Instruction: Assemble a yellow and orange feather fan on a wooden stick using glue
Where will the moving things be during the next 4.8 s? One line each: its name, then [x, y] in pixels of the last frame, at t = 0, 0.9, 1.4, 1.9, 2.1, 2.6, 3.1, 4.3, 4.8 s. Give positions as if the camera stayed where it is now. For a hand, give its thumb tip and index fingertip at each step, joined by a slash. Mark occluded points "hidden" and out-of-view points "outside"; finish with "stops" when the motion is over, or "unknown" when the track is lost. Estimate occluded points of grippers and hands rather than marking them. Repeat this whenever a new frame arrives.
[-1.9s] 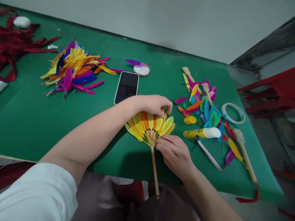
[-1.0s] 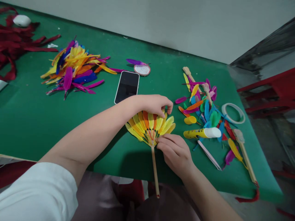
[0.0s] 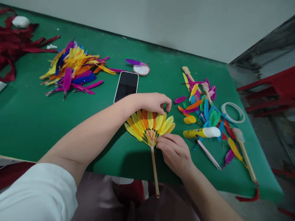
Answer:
yellow and orange feather fan with wooden handle: [151, 134] [151, 133] [155, 143] outside outside outside outside [167, 194] [175, 174]
left hand: [163, 114]/[167, 112] [168, 97]/[169, 97] [145, 182]/[140, 168] outside unknown
right hand: [161, 144]/[155, 147] [153, 167]/[165, 173] [159, 190]/[158, 199] unknown

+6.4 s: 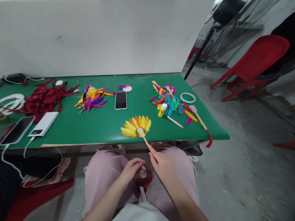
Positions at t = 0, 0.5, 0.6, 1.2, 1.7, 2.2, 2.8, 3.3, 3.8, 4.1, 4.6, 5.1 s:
yellow and orange feather fan with wooden handle: [139, 130] [141, 128] [141, 127] [133, 117] [142, 112] [145, 114] [146, 114] [145, 114] [137, 107] [137, 108] [137, 109] [137, 111]
yellow glue tube with white tip: [162, 110] [162, 110] [162, 110] [162, 110] [165, 107] [163, 103] [179, 101] [182, 101] [170, 106] [167, 107] [152, 111] [162, 108]
single yellow feather: hidden hidden hidden hidden hidden hidden hidden hidden [145, 114] [145, 116] [144, 116] [155, 111]
left hand: [145, 162]/[144, 163] [144, 162]/[144, 163] [145, 160]/[145, 162] [146, 133]/[145, 136] [149, 126]/[147, 130] [151, 127]/[148, 132] [148, 126]/[147, 133] [147, 126]/[147, 132] [140, 123]/[143, 127] [139, 123]/[142, 127] [140, 121]/[142, 126] [140, 119]/[142, 125]
right hand: [151, 154]/[148, 146] [153, 153]/[150, 146] [153, 152]/[150, 146] [153, 143]/[153, 137] [160, 108]/[163, 109] [158, 107]/[162, 105] [171, 104]/[174, 105] [173, 104]/[176, 104] [164, 110]/[167, 109] [164, 111]/[164, 110] [145, 117]/[146, 114] [153, 113]/[156, 113]

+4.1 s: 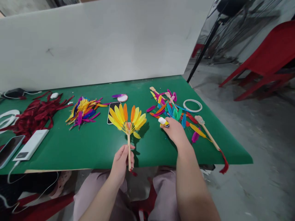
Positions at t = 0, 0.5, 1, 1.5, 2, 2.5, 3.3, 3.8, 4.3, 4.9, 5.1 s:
yellow and orange feather fan with wooden handle: [128, 125] [129, 125] [129, 128] [138, 127] [138, 127] [138, 121] stops
yellow glue tube with white tip: [164, 123] [145, 130] [157, 127] [167, 124] [163, 125] [152, 118] [166, 108] [175, 116] [163, 119] stops
single yellow feather: [136, 135] [136, 134] [149, 128] [158, 124] [154, 125] [128, 123] [142, 125] [157, 135] stops
left hand: [129, 146]/[134, 149] [130, 144]/[134, 148] [129, 141]/[134, 146] [145, 147]/[143, 152] [139, 135]/[139, 137] [128, 113]/[132, 112] [137, 124]/[141, 123] [149, 132]/[154, 132] stops
right hand: [162, 126]/[162, 124] [138, 135]/[140, 131] [147, 131]/[151, 130] [156, 127]/[161, 127] [151, 128]/[157, 128] [142, 116]/[148, 118] [166, 111]/[170, 106] [186, 99]/[174, 110] [168, 101]/[160, 112] [171, 101]/[162, 113] [176, 100]/[163, 113]

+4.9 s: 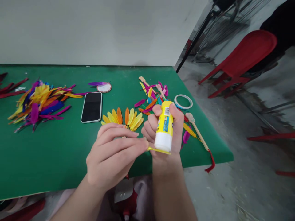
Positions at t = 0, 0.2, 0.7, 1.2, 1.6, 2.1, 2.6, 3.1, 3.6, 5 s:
right hand: [178, 97]/[160, 114] [185, 96]/[162, 114] [184, 97]/[163, 114] [187, 97]/[163, 114] [184, 97]/[163, 114] [188, 97]/[164, 114] stops

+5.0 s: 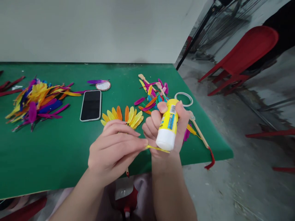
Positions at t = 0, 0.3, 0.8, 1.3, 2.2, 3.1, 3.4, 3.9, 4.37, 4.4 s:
left hand: [140, 144]/[148, 146] [143, 146]/[149, 148] [143, 146]/[149, 148] [142, 145]/[149, 146] [147, 149]/[152, 148] [147, 149]/[153, 148] [149, 149]/[153, 148] stops
right hand: [192, 95]/[165, 113] [189, 95]/[164, 111] [188, 95]/[163, 113] [183, 96]/[162, 113] [195, 95]/[166, 113] [192, 95]/[166, 112] [192, 94]/[167, 113] [195, 93]/[169, 111] stops

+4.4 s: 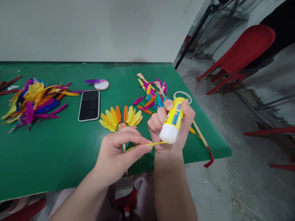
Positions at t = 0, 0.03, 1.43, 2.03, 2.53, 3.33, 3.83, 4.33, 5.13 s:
yellow glue tube with white tip: [173, 120] [173, 120] [166, 120] [164, 120] [166, 120] [169, 123] [170, 122] [179, 120] [162, 137]
single yellow feather: [151, 144] [151, 144] [151, 143] [153, 145] [156, 146] [153, 146] [150, 144] [131, 129] [129, 140]
left hand: [151, 146]/[152, 147] [152, 147]/[152, 146] [153, 144]/[154, 144] [154, 147]/[156, 145] [147, 145]/[155, 148] [139, 142]/[150, 145] [138, 142]/[146, 144] [132, 125]/[138, 130] [124, 133]/[111, 165]
right hand: [195, 90]/[170, 111] [195, 90]/[171, 111] [186, 93]/[164, 110] [184, 91]/[162, 110] [186, 93]/[163, 110] [192, 91]/[165, 112] [193, 92]/[167, 111] [198, 96]/[178, 110] [131, 137]/[151, 138]

